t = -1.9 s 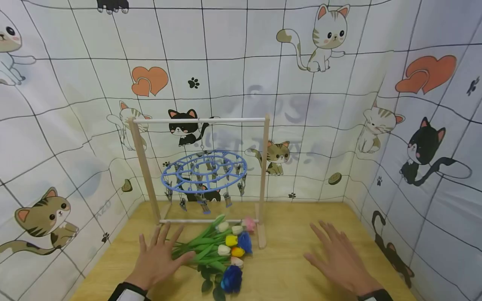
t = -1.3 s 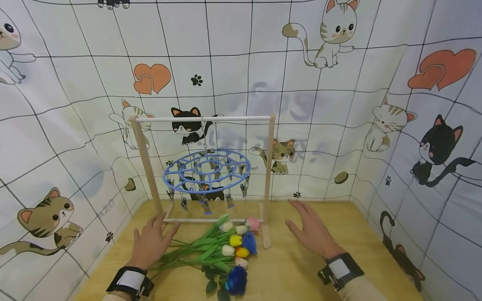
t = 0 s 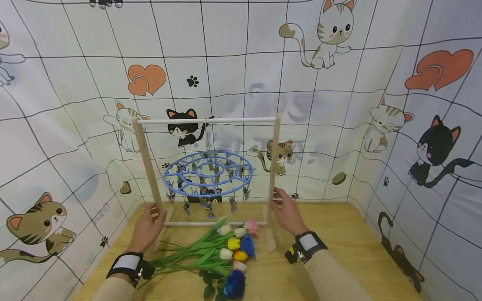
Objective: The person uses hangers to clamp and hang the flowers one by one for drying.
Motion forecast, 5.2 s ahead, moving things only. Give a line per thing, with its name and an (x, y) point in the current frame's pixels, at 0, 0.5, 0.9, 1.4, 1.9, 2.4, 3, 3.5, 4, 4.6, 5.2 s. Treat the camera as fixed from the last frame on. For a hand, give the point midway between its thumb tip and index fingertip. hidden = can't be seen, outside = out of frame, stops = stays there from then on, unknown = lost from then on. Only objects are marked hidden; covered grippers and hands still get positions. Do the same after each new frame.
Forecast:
wooden rack with white rails: (212, 172) (223, 174) (232, 174) (244, 174) (253, 175) (256, 177) stops
blue round clip hanger: (208, 173) (225, 174) (232, 175) (248, 176) (255, 178) (258, 180) stops
blue rose with dark leaves: (227, 282) (227, 282) (227, 282) (227, 282) (227, 282) (227, 282) (227, 282) (227, 282) (227, 282) outside outside
bunch of mixed artificial flowers: (219, 246) (220, 247) (226, 248) (236, 250) (244, 251) (248, 252) (252, 256) stops
left hand: (165, 207) (171, 210) (178, 210) (187, 212) (194, 213) (196, 217) (198, 220) (199, 233) (218, 279) (226, 287) (232, 285)
right hand: (275, 195) (286, 197) (295, 199) (307, 201) (315, 202) (319, 204) (324, 208) (324, 209) (325, 223) (309, 238) (285, 256)

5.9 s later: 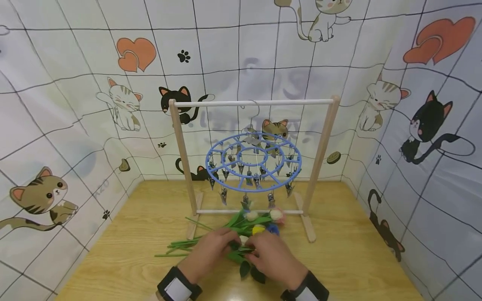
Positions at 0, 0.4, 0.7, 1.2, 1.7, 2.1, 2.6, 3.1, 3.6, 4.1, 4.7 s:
blue rose with dark leaves: (247, 263) (246, 260) (248, 254) (246, 249) (237, 244) (236, 245) (240, 240) (242, 236) (235, 231) (231, 226) (231, 224)
left hand: (237, 246) (240, 241) (238, 231) (242, 227) (246, 225) (248, 224) (248, 203) (253, 204) (247, 201) stops
right hand: (248, 255) (246, 255) (250, 247) (246, 235) (253, 224) (264, 213) (276, 207) (280, 206) (279, 208) stops

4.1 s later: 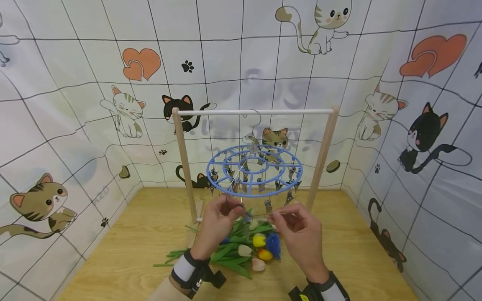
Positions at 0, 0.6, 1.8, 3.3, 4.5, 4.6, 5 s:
blue rose with dark leaves: (233, 233) (234, 231) (239, 226) (228, 213) (213, 201) stops
pale pink tulip: (238, 265) (238, 265) (238, 265) (238, 265) (238, 265) (231, 262) (228, 265)
left hand: (245, 208) (245, 208) (242, 204) (223, 194) (202, 206) (204, 211) (216, 229)
right hand: (278, 215) (278, 217) (275, 225) (265, 244) (237, 269) (237, 269) (238, 274)

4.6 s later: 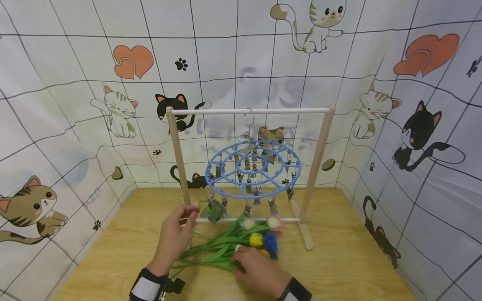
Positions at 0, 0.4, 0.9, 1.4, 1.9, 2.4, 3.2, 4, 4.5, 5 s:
pale pink tulip: (228, 264) (226, 267) (234, 265) (252, 256) (249, 242) (243, 239) (242, 234) (240, 233) (237, 232) (234, 230)
left hand: (199, 212) (213, 230) (208, 232) (194, 223) (228, 237) (244, 239) (248, 230) (234, 209) (239, 207) (231, 206)
right hand: (234, 270) (235, 275) (246, 270) (268, 258) (261, 246) (249, 244) (256, 218) (269, 212) (267, 212) (263, 212)

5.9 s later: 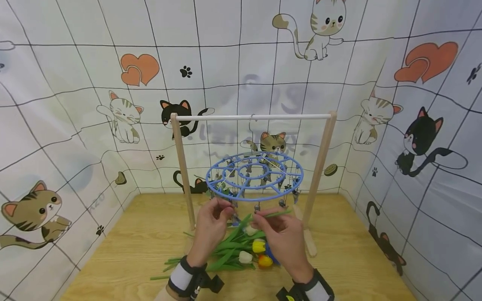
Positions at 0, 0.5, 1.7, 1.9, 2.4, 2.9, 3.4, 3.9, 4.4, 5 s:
pale pink tulip: (236, 232) (238, 229) (220, 211) (219, 210) (217, 209) (218, 200) stops
white tulip: (231, 258) (231, 258) (231, 258) (231, 258) (231, 258) (231, 258) (231, 258) (231, 255) (240, 252) (243, 248)
left hand: (236, 208) (238, 208) (227, 201) (224, 200) (219, 198) (210, 207) (225, 235) (232, 248) (234, 262) (227, 249)
right hand: (258, 218) (258, 217) (263, 236) (264, 239) (261, 247) (248, 252) (238, 265) (240, 265) (254, 256) (263, 252)

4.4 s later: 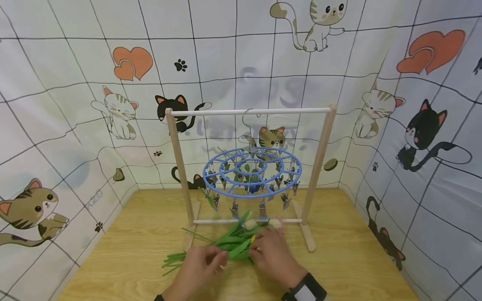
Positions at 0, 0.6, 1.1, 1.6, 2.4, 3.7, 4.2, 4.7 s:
white tulip: (237, 249) (240, 245) (238, 243) (238, 238) (248, 243) (238, 229) (236, 227) (235, 227)
left hand: (231, 259) (225, 245) (223, 239) (232, 231) (255, 229) (235, 203) (234, 205) (231, 204)
right hand: (252, 252) (261, 248) (255, 247) (254, 237) (255, 218) (265, 217) (273, 213) (268, 213)

